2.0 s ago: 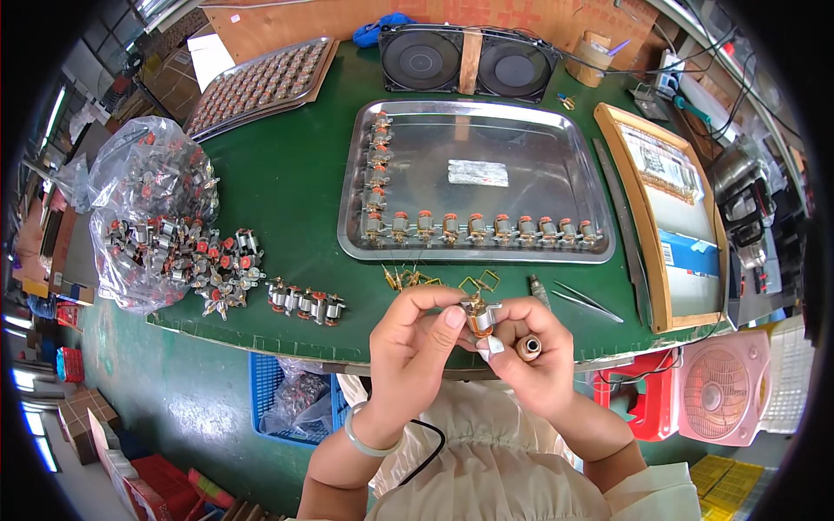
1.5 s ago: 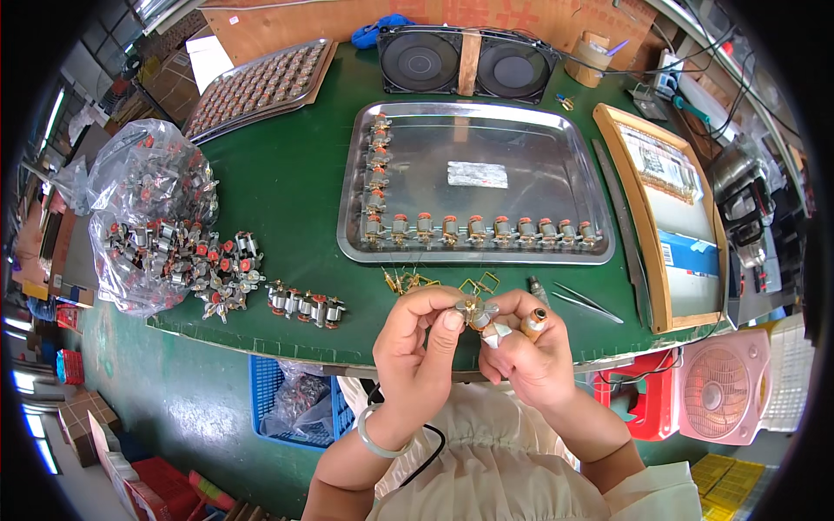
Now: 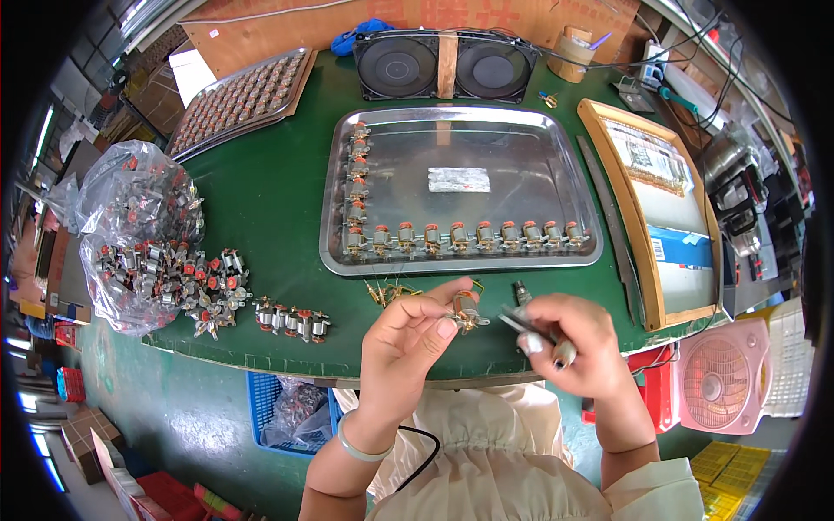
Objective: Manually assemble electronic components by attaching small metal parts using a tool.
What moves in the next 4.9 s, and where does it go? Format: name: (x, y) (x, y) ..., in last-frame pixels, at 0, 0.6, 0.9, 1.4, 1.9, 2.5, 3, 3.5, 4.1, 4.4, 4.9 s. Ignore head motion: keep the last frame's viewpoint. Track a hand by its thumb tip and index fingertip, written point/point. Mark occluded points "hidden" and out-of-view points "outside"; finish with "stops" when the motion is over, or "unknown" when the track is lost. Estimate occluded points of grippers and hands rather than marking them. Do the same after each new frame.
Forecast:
small silver motor with orange cap: (467, 317) (471, 317) (450, 308) (401, 304) (396, 302) (382, 305) (422, 310) (422, 306) (416, 309) (407, 282) (392, 243)
orange-handled screwdriver: (563, 354) (552, 334) (538, 352) (447, 335) (442, 317) (533, 304) (499, 365) (540, 310) (461, 323) (404, 214) (383, 235)
metal tweezers: (520, 324) (496, 345) (478, 350) (423, 316) (416, 310) (478, 344) stops
gray cylindrical metal tool: (521, 293) (521, 293) (521, 293) hidden hidden (526, 296) (463, 331) (492, 314) (504, 314) (512, 314) (512, 314)
left hand: (454, 325)/(452, 312) (469, 344)/(457, 319) (452, 337)/(438, 305) (408, 331)/(384, 297) (405, 326)/(374, 308) (396, 326)/(375, 320) (432, 329)/(421, 326) (435, 327)/(421, 322) (423, 334)/(380, 301) (336, 316)/(287, 283) (290, 323)/(289, 309)
right hand: (530, 333)/(534, 311) (512, 357)/(500, 345) (495, 369)/(487, 350) (443, 330)/(432, 307) (429, 327)/(426, 300) (526, 312)/(543, 288) (483, 346)/(484, 318) (506, 323)/(503, 291) (449, 323)/(443, 298) (418, 219)/(413, 206) (388, 248)/(380, 228)

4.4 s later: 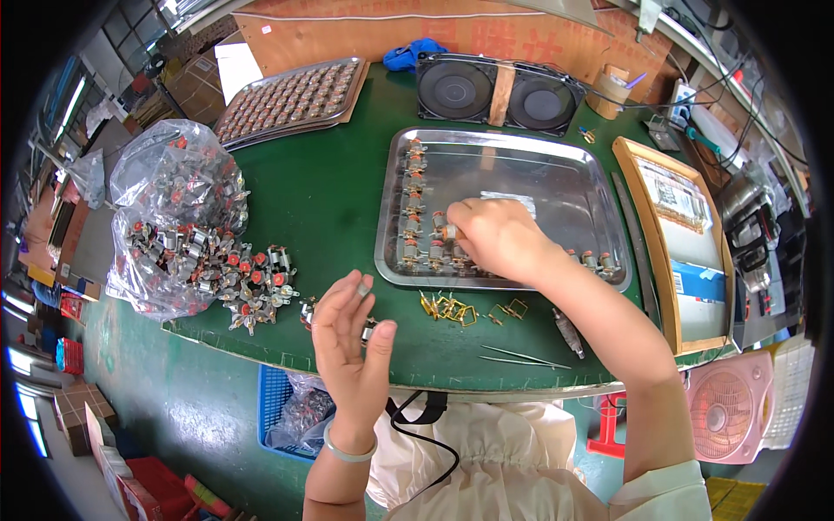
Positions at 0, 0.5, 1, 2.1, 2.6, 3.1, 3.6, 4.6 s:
small silver motor with orange cap: (460, 296) (447, 258) (435, 226) stops
small silver motor with orange cap: (369, 333) (369, 333) hidden (422, 325) (416, 321) (450, 333) (480, 341) (457, 323)
orange-handled screwdriver: (453, 232) (436, 250) (375, 340) (474, 333) (535, 335) (561, 337) (536, 316) (554, 348)
small brass bracket: (516, 309) (516, 309) (516, 309) hidden (513, 309) (530, 336) (490, 337) (463, 317)
left hand: (390, 323)/(344, 286) (336, 326)/(337, 312) (356, 331)/(357, 314) (413, 329)/(407, 311) (398, 322)/(404, 308) (441, 340)/(440, 325) (471, 343)/(467, 326) (452, 334)/(442, 296)
right hand: (466, 238)/(463, 226) (440, 263)/(434, 243) (382, 351)/(399, 331) (457, 340)/(458, 313) (534, 327)/(518, 293) (551, 348)/(524, 300) (505, 343)/(491, 294) (542, 350)/(536, 330)

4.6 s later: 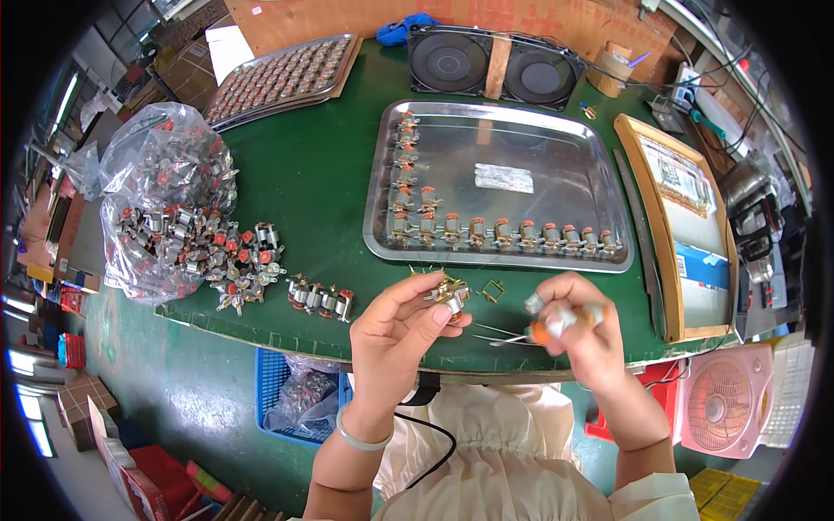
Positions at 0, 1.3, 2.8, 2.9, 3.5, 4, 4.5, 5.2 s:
small silver motor with orange cap: (451, 300) (419, 294) (464, 328) (467, 325) (467, 323) (472, 322) stops
orange-handled screwdriver: (554, 328) (490, 332) (503, 279) (502, 282) (489, 278) (498, 279) (507, 286) (542, 315)
small brass bracket: (457, 293) (431, 300) hidden hidden hidden hidden hidden (473, 309)
left hand: (445, 311)/(435, 270) (405, 309)/(391, 270) (463, 339)/(466, 311) (466, 337)/(467, 311) (466, 334)/(466, 309) (468, 334)/(468, 309) (467, 335)/(467, 310) (451, 312)/(472, 292)
right hand: (541, 330)/(535, 309) (523, 312)/(489, 327) (502, 281)/(509, 228) (500, 277)/(507, 228) (482, 290)/(490, 234) (503, 280)/(502, 222) (476, 281)/(523, 276) (501, 320)/(492, 305)

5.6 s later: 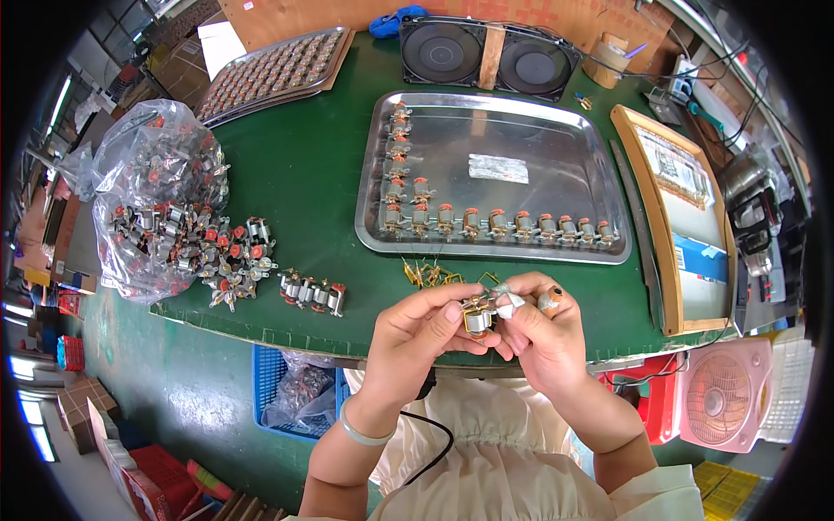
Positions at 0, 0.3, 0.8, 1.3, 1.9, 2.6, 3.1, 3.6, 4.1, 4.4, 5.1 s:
small silver motor with orange cap: (477, 318) (484, 315) (447, 281) (443, 277) (464, 294) (475, 302) (466, 299) (449, 286) (462, 294) (469, 302) (450, 236)
orange-handled screwdriver: (550, 302) (555, 322) (529, 339) (506, 330) (522, 331) (530, 319) (530, 315) (535, 331) (547, 337) (554, 320) (491, 267)
metal tweezers: (503, 326) (503, 326) (503, 326) (503, 326) hidden hidden hidden (499, 306) (492, 321) (512, 344) (500, 326)
small brass bracket: (467, 320) (476, 318) (455, 295) (454, 288) (457, 286) (464, 299) (457, 292) (443, 281) (457, 288) (461, 298) hidden
left hand: (453, 306)/(477, 287) (471, 321)/(478, 280) (429, 293)/(434, 255) (429, 288)/(429, 251) (438, 294)/(449, 267) (452, 309)/(448, 291) (445, 306)/(444, 287) (434, 299)/(429, 290) (456, 319)/(445, 295) (463, 326)/(448, 299) (441, 300)/(406, 253)
right hand: (510, 304)/(501, 290) (551, 285)/(525, 287) (520, 353)/(527, 318) (530, 320)/(492, 323) (476, 337)/(498, 287) (485, 324)/(477, 306) (480, 320)/(483, 302) (513, 334)/(522, 314) (504, 335)/(500, 314) (514, 344)/(498, 341) (488, 258)/(480, 237)

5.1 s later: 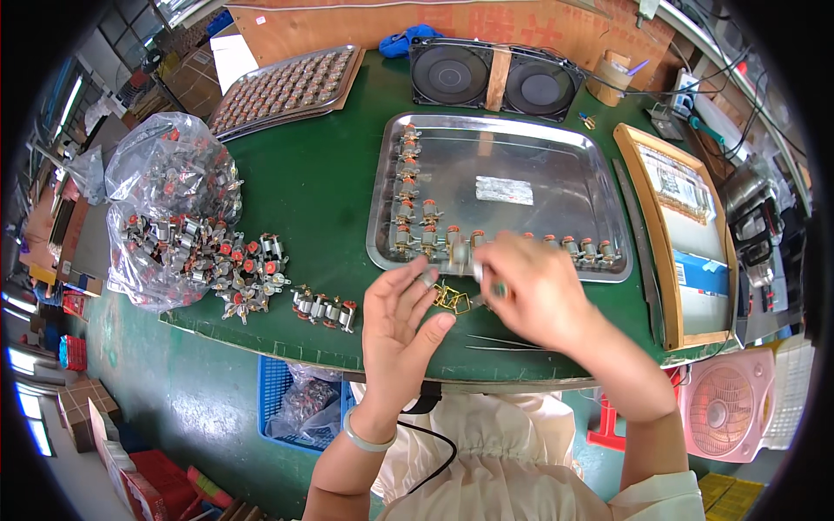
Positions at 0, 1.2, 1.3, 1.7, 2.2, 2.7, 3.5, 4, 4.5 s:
small silver motor with orange cap: (457, 258) (453, 213) stops
small silver motor with orange cap: (347, 315) (384, 328) (380, 329) (399, 364) (396, 324) (424, 323) (418, 316) (481, 336) (481, 326)
orange-handled screwdriver: (496, 288) (383, 344) (380, 347) (424, 349) (458, 324) (469, 343) (518, 330) (541, 317) (539, 312)
small brass bracket: (493, 301) (493, 301) (493, 301) hidden hidden hidden (498, 308) (499, 334) (489, 320)
left hand: (448, 319)/(415, 274) (368, 340)/(367, 309) (366, 340)/(365, 309) (370, 341)/(369, 302) (396, 335)/(386, 309) (417, 327)/(415, 310) (407, 315)/(408, 301) (469, 336)/(468, 322) (471, 325)/(469, 310)
right hand: (493, 279)/(486, 259) (392, 353)/(401, 320) (390, 349)/(400, 323) (417, 373)/(434, 352) (414, 337)/(409, 300) (453, 337)/(457, 320) (527, 316)/(492, 284) (516, 340)/(498, 285) (504, 328)/(499, 281)

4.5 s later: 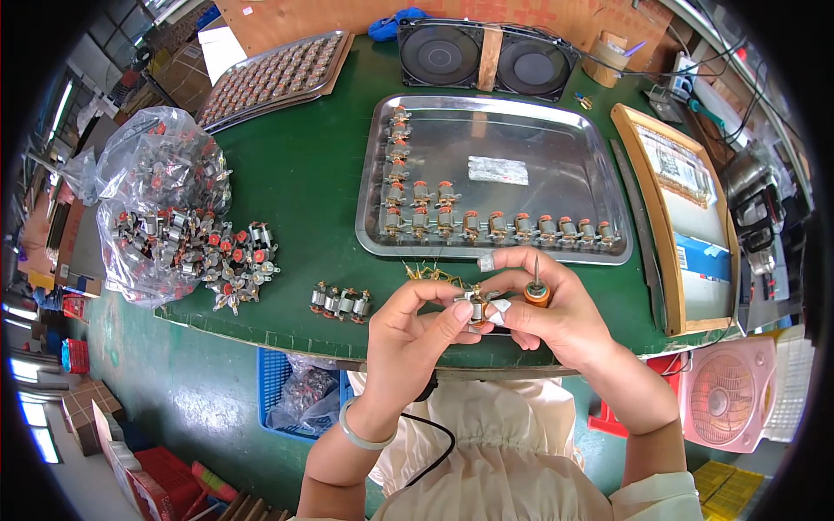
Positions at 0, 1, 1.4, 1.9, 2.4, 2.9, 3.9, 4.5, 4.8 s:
small silver motor with orange cap: (474, 309) (426, 275) (423, 280) (422, 286) (412, 286) (408, 285) (457, 321) stops
orange-handled screwdriver: (536, 294) (490, 325) (490, 331) (499, 327) (485, 323) (492, 327) (492, 276) (490, 272) (487, 268)
small brass bracket: (483, 302) (441, 285) (435, 289) (435, 294) (425, 294) (422, 292) hidden hidden hidden
left hand: (464, 308)/(463, 292) (416, 286)/(411, 252) (413, 291)/(402, 254) (412, 300)/(398, 260) (403, 301)/(388, 261) (397, 300)/(384, 262) (451, 333)/(454, 303) stops
right hand: (499, 311)/(494, 262) (496, 341)/(494, 304) (508, 324)/(480, 319) (517, 326)/(500, 320) (514, 314)/(485, 319) (500, 319)/(493, 319) (508, 284)/(499, 223) (497, 275)/(489, 216) (494, 274)/(484, 211)

